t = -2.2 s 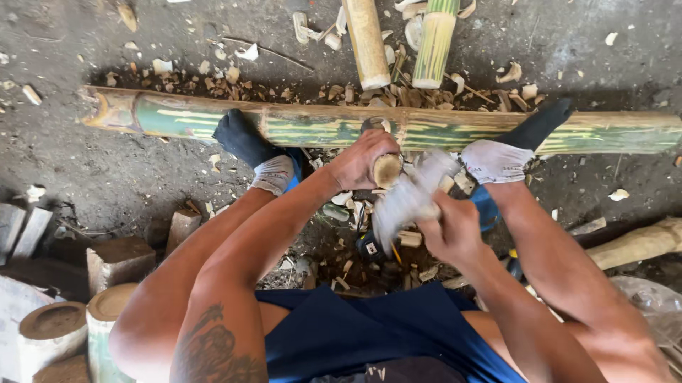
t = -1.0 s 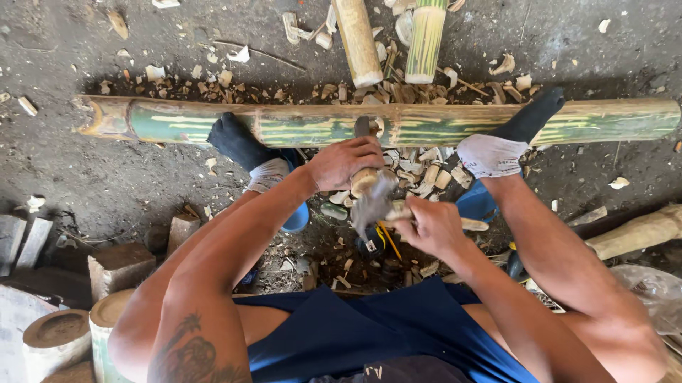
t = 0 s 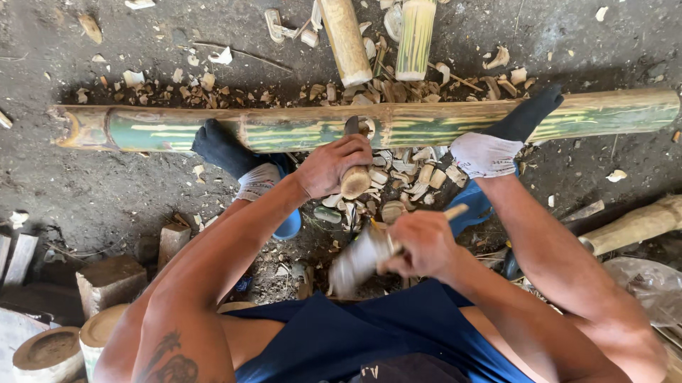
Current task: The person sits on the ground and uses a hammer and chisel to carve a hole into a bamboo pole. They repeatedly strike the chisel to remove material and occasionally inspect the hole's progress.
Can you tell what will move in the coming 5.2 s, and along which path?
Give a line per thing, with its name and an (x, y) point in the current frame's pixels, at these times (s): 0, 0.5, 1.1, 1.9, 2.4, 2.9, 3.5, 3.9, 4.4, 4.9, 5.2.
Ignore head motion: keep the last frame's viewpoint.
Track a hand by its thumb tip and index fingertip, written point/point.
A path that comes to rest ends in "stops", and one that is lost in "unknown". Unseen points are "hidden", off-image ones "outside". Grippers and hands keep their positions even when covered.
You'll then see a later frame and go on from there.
claw hammer with wooden handle: (382, 245) (376, 193) (392, 158) (430, 208) (392, 245) (391, 203) (380, 234) (384, 220) (373, 232) (383, 168) (380, 224)
wooden-handled chisel: (355, 163) (352, 142) (360, 140) (369, 183) (371, 177) (367, 161) (362, 162) (365, 164) (363, 165) (360, 142) (360, 143)
left hand: (359, 184)/(370, 160) (351, 166)/(362, 133) (378, 155)/(372, 131) (362, 194)/(390, 190) (355, 206)/(386, 191) (369, 192)/(388, 172) (348, 179)/(379, 158) (362, 182)/(378, 169) (373, 190)/(375, 161) (364, 165)/(379, 132) (360, 159)/(371, 131)
right hand: (380, 240)/(394, 234) (367, 186)/(380, 179) (395, 172)/(400, 173) (427, 221)/(443, 224) (392, 254)/(421, 242) (384, 239)/(403, 224) (381, 241)/(401, 221) (385, 232)/(403, 220) (377, 241)/(402, 232) (372, 211)/(399, 193) (376, 217)/(398, 207)

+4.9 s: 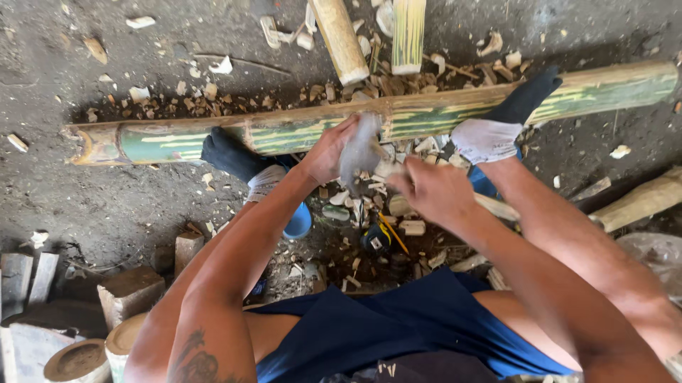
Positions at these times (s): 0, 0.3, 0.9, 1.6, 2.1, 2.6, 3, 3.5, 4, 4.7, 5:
claw hammer with wooden handle: (384, 166) (385, 221) (416, 204) (410, 205) (449, 257) (407, 160) (445, 197) (406, 225) (396, 228) (369, 198) (376, 172)
wooden-handled chisel: (360, 144) (360, 144) (380, 159) (380, 157) (386, 159) (377, 136) (410, 169) (362, 172) (359, 169) (358, 156) (357, 139)
left hand: (366, 165)/(378, 132) (361, 160)/(370, 132) (387, 184)/(409, 176) (387, 184)/(412, 170) (381, 182)/(407, 162) (393, 159)/(401, 129) (401, 186)/(426, 162) (363, 183)/(378, 177) (357, 172)/(377, 169) (355, 169)/(369, 155) (359, 167)/(371, 148)
right hand: (375, 208)/(401, 189) (380, 215)/(401, 203) (419, 216)/(434, 216) (413, 224)/(429, 222) (417, 228)/(426, 219) (413, 180)/(417, 165) (438, 209)/(445, 208) (408, 237)/(425, 234) (398, 242)/(418, 235) (365, 219)/(395, 210) (367, 214)/(396, 201)

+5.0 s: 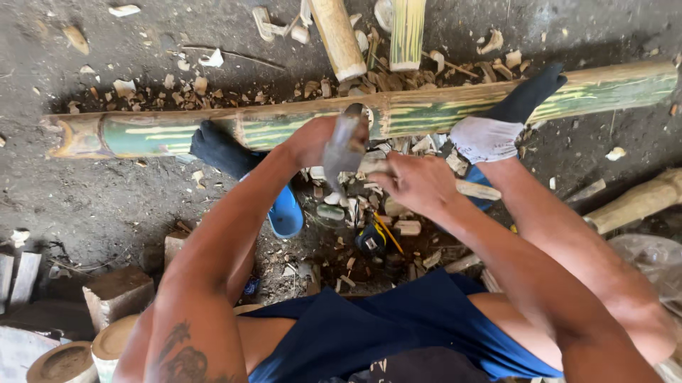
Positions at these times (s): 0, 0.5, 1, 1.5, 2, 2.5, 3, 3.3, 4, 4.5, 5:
claw hammer with wooden handle: (371, 164) (390, 149) (392, 127) (433, 147) (411, 196) (376, 178) (397, 210) (416, 134) (373, 123) (409, 128) (403, 116)
wooden-handled chisel: (352, 130) (359, 111) (357, 105) (367, 153) (362, 151) (364, 134) (363, 119) (354, 150) (348, 107) (358, 159) (349, 87)
left hand: (354, 158)/(367, 139) (358, 138)/(375, 124) (369, 131)/(376, 102) (358, 167)/(378, 154) (360, 172)/(379, 154) (357, 154)/(377, 133) (359, 135)/(376, 116) (355, 154)/(371, 147) (365, 125)/(367, 98) (351, 154)/(374, 151) (363, 104)/(367, 85)
right hand: (362, 207)/(392, 194) (395, 161)/(410, 153) (401, 148)/(406, 145) (433, 166)/(444, 174) (410, 208)/(431, 205) (375, 201)/(402, 197) (379, 183)/(390, 171) (418, 151)/(428, 153) (381, 144)/(399, 147) (414, 142)/(419, 142) (401, 128)/(411, 130)

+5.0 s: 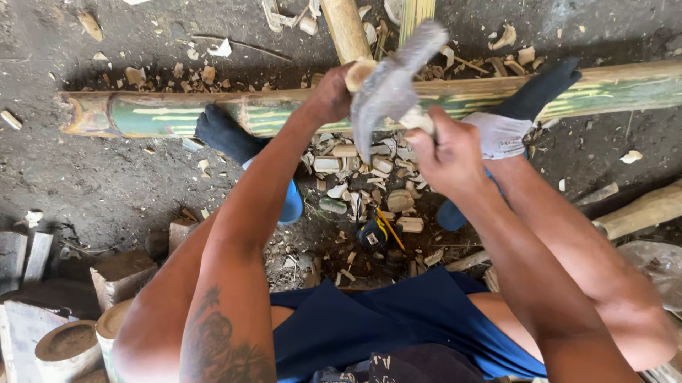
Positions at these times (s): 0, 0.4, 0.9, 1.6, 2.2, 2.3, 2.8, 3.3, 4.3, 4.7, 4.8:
claw hammer with wooden handle: (410, 113) (430, 140) (415, 177) (400, 161) (400, 161) (400, 161) (412, 172) (424, 181) (528, 106) (456, 109) (467, 108)
wooden-handled chisel: (358, 83) (358, 117) (363, 183) (356, 181) stops
short tan bamboo tube: (345, 21) (345, 21) (345, 21) (345, 21) (345, 21) (345, 21) (315, 17) (341, 69) (383, 88) (392, 111) (394, 116)
left hand: (371, 100)/(376, 81) (374, 134)/(371, 107) (378, 159)/(371, 138) (363, 124)/(364, 118) (289, 60)/(290, 46) (307, 75)/(309, 64) (313, 34)/(313, 38) (361, 56)/(314, 22) (387, 121)/(356, 34) (412, 125)/(364, 14) (420, 121)/(378, 12)
right hand: (407, 125)/(417, 128) (427, 150)/(428, 161) (420, 181)/(430, 191) (395, 153)/(402, 147) (351, 70)/(366, 52) (338, 64)/(364, 32) (349, 104)/(374, 84) (406, 181)/(425, 154) (512, 154)/(529, 135) (486, 158)/(511, 149) (492, 163)/(519, 151)

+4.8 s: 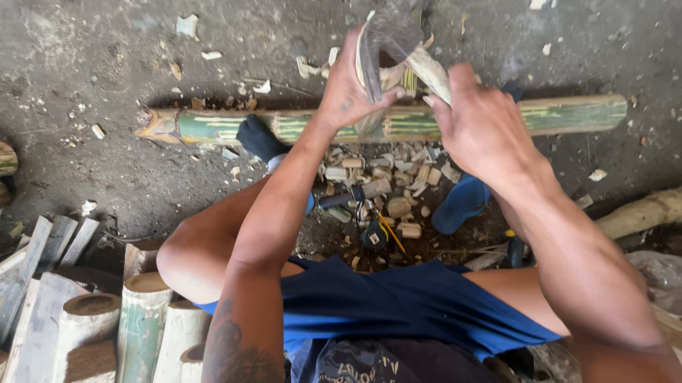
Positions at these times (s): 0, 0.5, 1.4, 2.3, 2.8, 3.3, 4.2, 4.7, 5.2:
claw hammer with wooden handle: (424, 66) (424, 67) (427, 191) hidden hidden (413, 197) stops
long green striped bamboo pole: (382, 123) (382, 123) (382, 123) (382, 123) (382, 123) (382, 123) (382, 123) (373, 127) (250, 129)
short tan bamboo tube: (382, 72) (380, 76) (383, 75) (376, 112) (392, 117) (463, 35) (340, 46) (346, 61) (346, 61)
left hand: (403, 101)/(373, 27) (402, 89)/(373, 23) (401, 97)/(374, 38) (405, 117)/(393, 58) (424, 122)/(415, 59) (403, 37)/(405, 2) (369, 137)/(368, 114) (391, 147)/(413, 115) (297, 163)/(305, 120)
right hand: (445, 106)/(461, 98) (442, 102)/(455, 93) (424, 200)/(429, 197) (424, 68)/(384, 72) (446, 91)/(415, 82) unknown

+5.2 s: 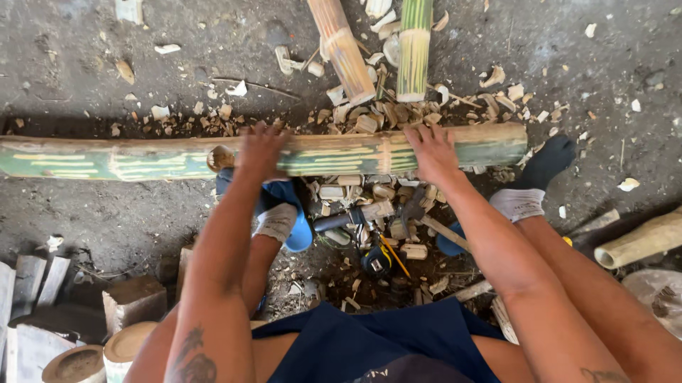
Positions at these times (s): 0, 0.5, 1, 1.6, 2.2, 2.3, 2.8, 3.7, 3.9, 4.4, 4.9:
long green striped bamboo pole: (229, 157) (203, 162) (199, 167) (205, 155) stops
short green striped bamboo tube: (416, 32) (416, 32) (416, 32) (416, 32) (416, 32) (416, 32) (416, 32) (416, 32) (416, 32) (370, 5) (393, 85)
yellow pencil: (395, 256) (395, 256) (390, 258) (422, 172) (411, 175) (411, 175) (419, 162) (430, 126) (397, 127) (413, 97) (468, 228)
left hand: (291, 183)/(296, 130) (331, 182)/(343, 141) (338, 169)/(343, 135) (354, 174)/(356, 135) (355, 161)/(354, 132) (354, 161)/(354, 132) (355, 160)/(356, 124) (331, 113)/(325, 105) (313, 95)/(288, 75) (368, 91)/(349, 76) (412, 34)/(366, 7)
right hand: (415, 177)/(406, 125) (390, 184)/(383, 138) (396, 248)/(400, 248) (405, 161)/(403, 156) (391, 166)/(395, 163) (391, 167)/(395, 164) (395, 151)/(397, 148) (407, 112)/(402, 114) (379, 116)/(375, 119) (395, 83)/(374, 92) (437, 218)/(409, 182)

